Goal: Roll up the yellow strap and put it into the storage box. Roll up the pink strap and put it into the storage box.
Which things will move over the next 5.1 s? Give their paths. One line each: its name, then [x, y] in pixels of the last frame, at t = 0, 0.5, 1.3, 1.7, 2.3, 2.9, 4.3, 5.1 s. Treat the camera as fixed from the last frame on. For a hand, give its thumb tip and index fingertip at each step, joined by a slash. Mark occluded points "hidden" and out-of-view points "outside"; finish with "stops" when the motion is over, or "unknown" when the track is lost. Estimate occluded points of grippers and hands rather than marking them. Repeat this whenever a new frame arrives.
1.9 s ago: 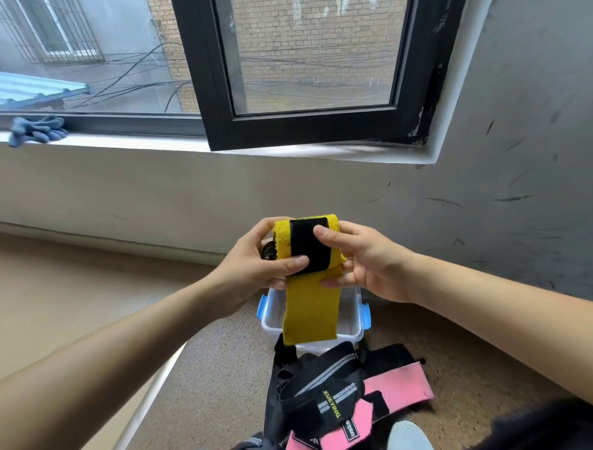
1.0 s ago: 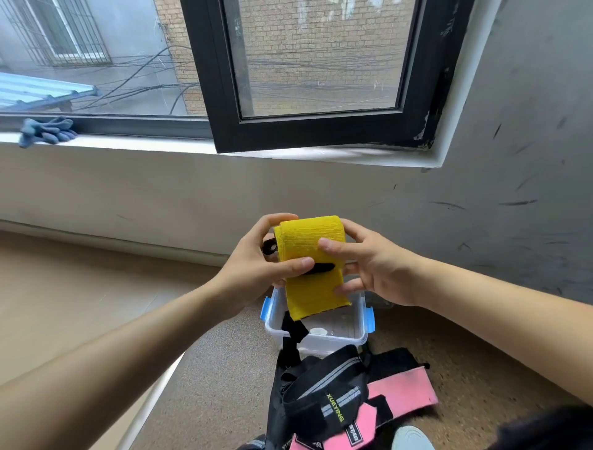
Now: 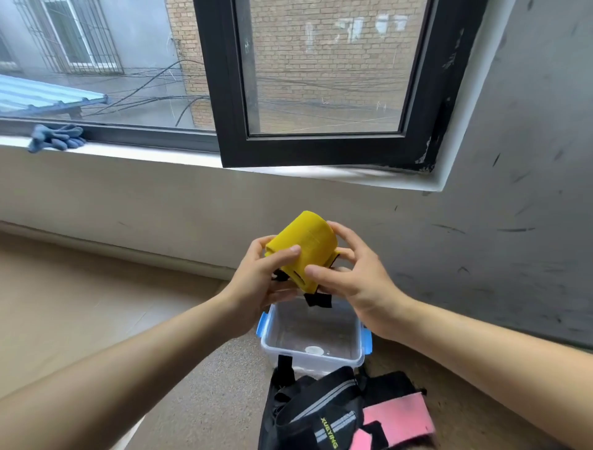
yellow strap: [304, 247] [302, 269] [287, 327] stops
pink strap: [361, 440] [361, 440] [361, 440] [361, 440] [361, 440] [361, 440] [323, 440] [311, 445]
black brace with grey stripes: [320, 413] [320, 413] [320, 413] [320, 413] [325, 416] [298, 432] [250, 413] [258, 402]
left hand: [305, 252]/[290, 243] [307, 270]/[287, 273] [284, 347]/[266, 322] [285, 346]/[265, 322] [315, 414]/[307, 388] [274, 393]/[269, 372] [263, 363]/[266, 358] [325, 415]/[325, 414]
right hand: [307, 272]/[325, 226] [296, 259]/[317, 264] [286, 324]/[298, 324] [300, 325]/[304, 317] [367, 392]/[362, 382] [347, 419]/[340, 406] [352, 411]/[356, 409] [351, 403]/[339, 391]

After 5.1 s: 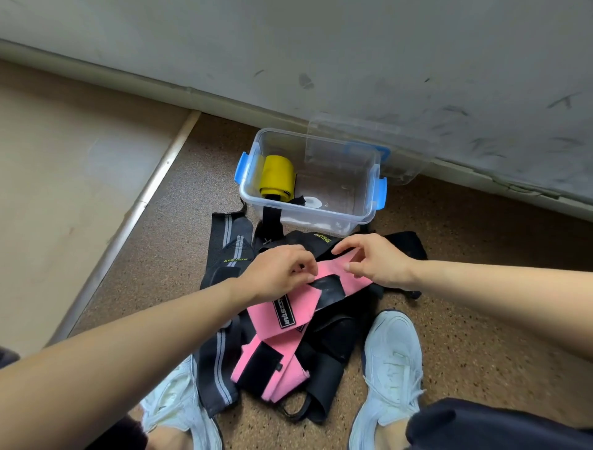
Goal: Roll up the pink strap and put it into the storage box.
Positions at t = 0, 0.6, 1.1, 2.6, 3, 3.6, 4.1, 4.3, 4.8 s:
pink strap: [295, 306] [289, 312] [302, 299] [300, 309] [361, 202] outside hidden hidden [313, 62]
pink strap: [269, 365] [269, 365] [269, 365] [427, 219] [502, 151] [415, 166] [412, 133] [443, 85] [503, 156]
left hand: [315, 278]/[315, 276] [326, 291]/[328, 288] [282, 228]/[284, 231] [333, 242]/[319, 248] [385, 16]/[391, 2] outside unknown
right hand: [347, 267]/[334, 254] [336, 282]/[324, 261] [384, 263]/[385, 255] [436, 171]/[455, 170] outside unknown

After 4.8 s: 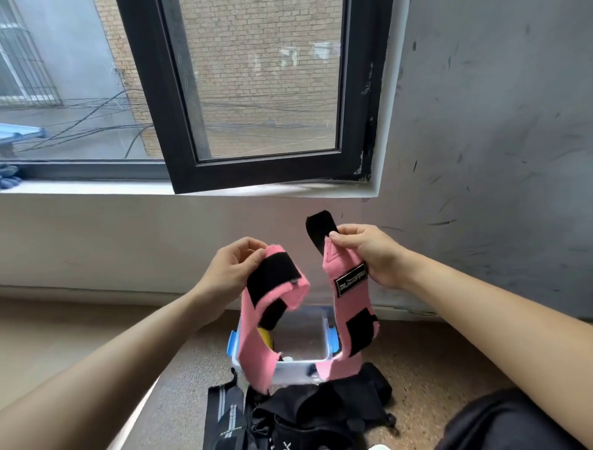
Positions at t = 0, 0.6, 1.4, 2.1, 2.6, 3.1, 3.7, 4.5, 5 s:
pink strap: [264, 306] [264, 307] [263, 290] [256, 305] [256, 304] [269, 268] [261, 265] [259, 284] [275, 300]
pink strap: [351, 306] [301, 332] [321, 320] [300, 322] [300, 323] [298, 326] [293, 333] [290, 333] [312, 346]
left hand: [265, 250]/[271, 256] [249, 254]/[256, 252] [267, 262]/[264, 254] [274, 259]/[268, 254] [279, 263]/[272, 259] [284, 266]/[273, 259] [268, 250]/[263, 267] [267, 254]/[269, 261] [281, 266]/[259, 289]
right hand: [328, 237]/[328, 245] [296, 250]/[299, 255] [311, 247]/[313, 258] [297, 247]/[293, 254] [295, 250]/[297, 255] [291, 257]/[304, 255] [278, 273]/[293, 263] [282, 270]/[286, 255] [296, 261]/[292, 253]

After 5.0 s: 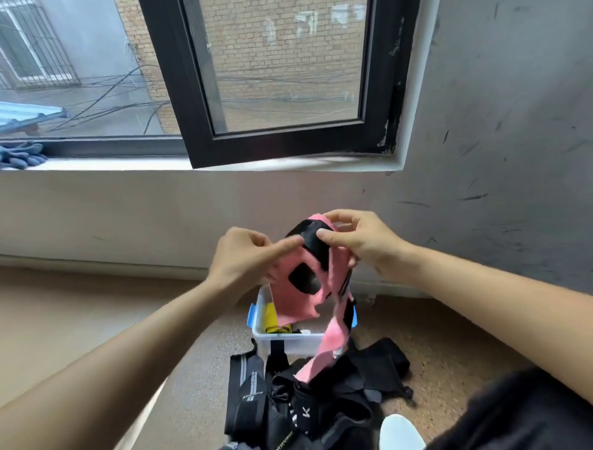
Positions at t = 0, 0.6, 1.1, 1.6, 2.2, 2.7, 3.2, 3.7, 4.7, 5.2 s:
pink strap: [296, 274] [320, 317] [312, 308] [296, 283] [307, 286] [287, 281] [291, 281] [302, 287] [305, 289] [303, 273]
pink strap: [335, 320] [355, 351] [380, 363] [327, 375] [343, 373] [327, 372] [334, 377] [344, 373] [341, 369] [327, 368]
left hand: [303, 240]/[281, 262] [289, 326]/[281, 323] [274, 314]/[271, 315] [286, 257]/[291, 259] [292, 260]/[293, 227] [287, 223]/[279, 240] [284, 230]/[281, 237] [287, 239]/[292, 236] [291, 234]/[297, 237] [285, 248]/[287, 229]
right hand: [318, 235]/[313, 227] [351, 290]/[344, 278] [373, 295]/[365, 290] [298, 304]/[300, 273] [314, 243]/[304, 264] [298, 243]/[290, 232] [300, 233]/[292, 226] [311, 242]/[298, 224] [311, 246]/[307, 238] [306, 233]/[298, 234]

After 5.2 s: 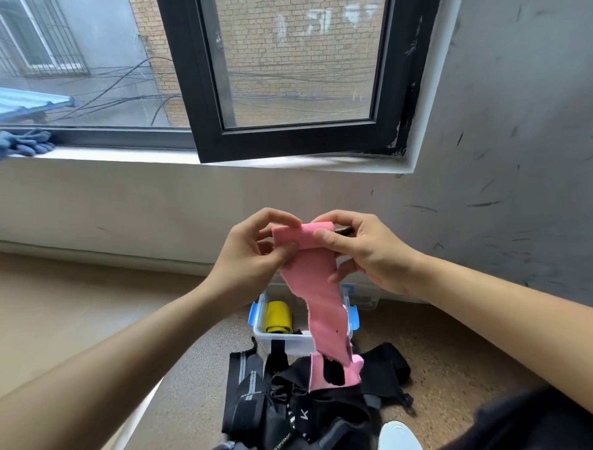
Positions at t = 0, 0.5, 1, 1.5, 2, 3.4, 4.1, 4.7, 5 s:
pink strap: [311, 274] [312, 281] [313, 265] [312, 271] [305, 263] [310, 263] [303, 252] [309, 251] [306, 248]
pink strap: [334, 373] [346, 376] [325, 373] [322, 378] [311, 381] [308, 403] [303, 379] [317, 371] [306, 365]
left hand: [294, 247]/[297, 228] [300, 234]/[303, 235] [299, 245]/[296, 222] [301, 228]/[306, 237] [300, 248]/[296, 219] [302, 254]/[297, 212] [306, 246]/[299, 226] [311, 255]/[305, 223] [298, 225]/[312, 227]
right hand: [317, 233]/[308, 234] [321, 248]/[312, 226] [319, 224]/[307, 227] [318, 246]/[309, 228] [323, 226]/[305, 230] [321, 226]/[311, 220] [314, 237]/[309, 215] [319, 242]/[311, 224] [317, 250]/[310, 223]

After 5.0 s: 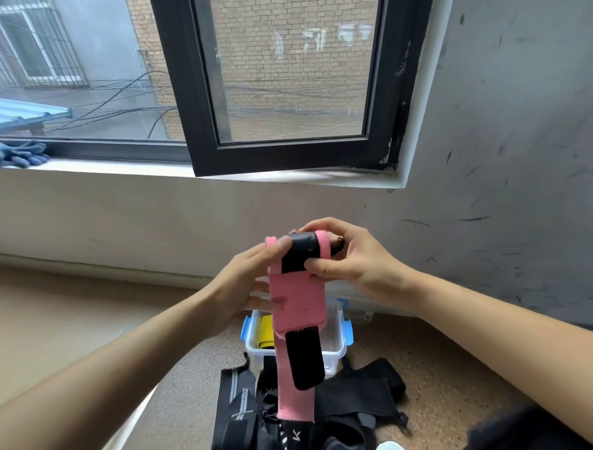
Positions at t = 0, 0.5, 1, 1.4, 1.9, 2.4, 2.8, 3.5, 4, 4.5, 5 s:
pink strap: [296, 385] [289, 376] [308, 372] [293, 353] [295, 330] [299, 299] [294, 291] [300, 282] [295, 278] [302, 273] [293, 272]
left hand: [288, 242]/[303, 242] [297, 262]/[291, 243] [299, 280]/[291, 232] [292, 252]/[295, 245] [297, 276]/[286, 238] [295, 260]/[300, 241] [289, 262]/[292, 237] [297, 271]/[294, 233] [288, 251]/[290, 237] [294, 278]/[287, 223] [284, 248]/[289, 237]
right hand: [309, 266]/[302, 239] [303, 266]/[298, 241] [307, 252]/[295, 248] [305, 270]/[296, 237] [308, 243]/[289, 250] [310, 251]/[303, 227] [302, 274]/[300, 228] [310, 256]/[301, 228] [307, 276]/[298, 226] [309, 248]/[304, 235] [303, 273]/[301, 227]

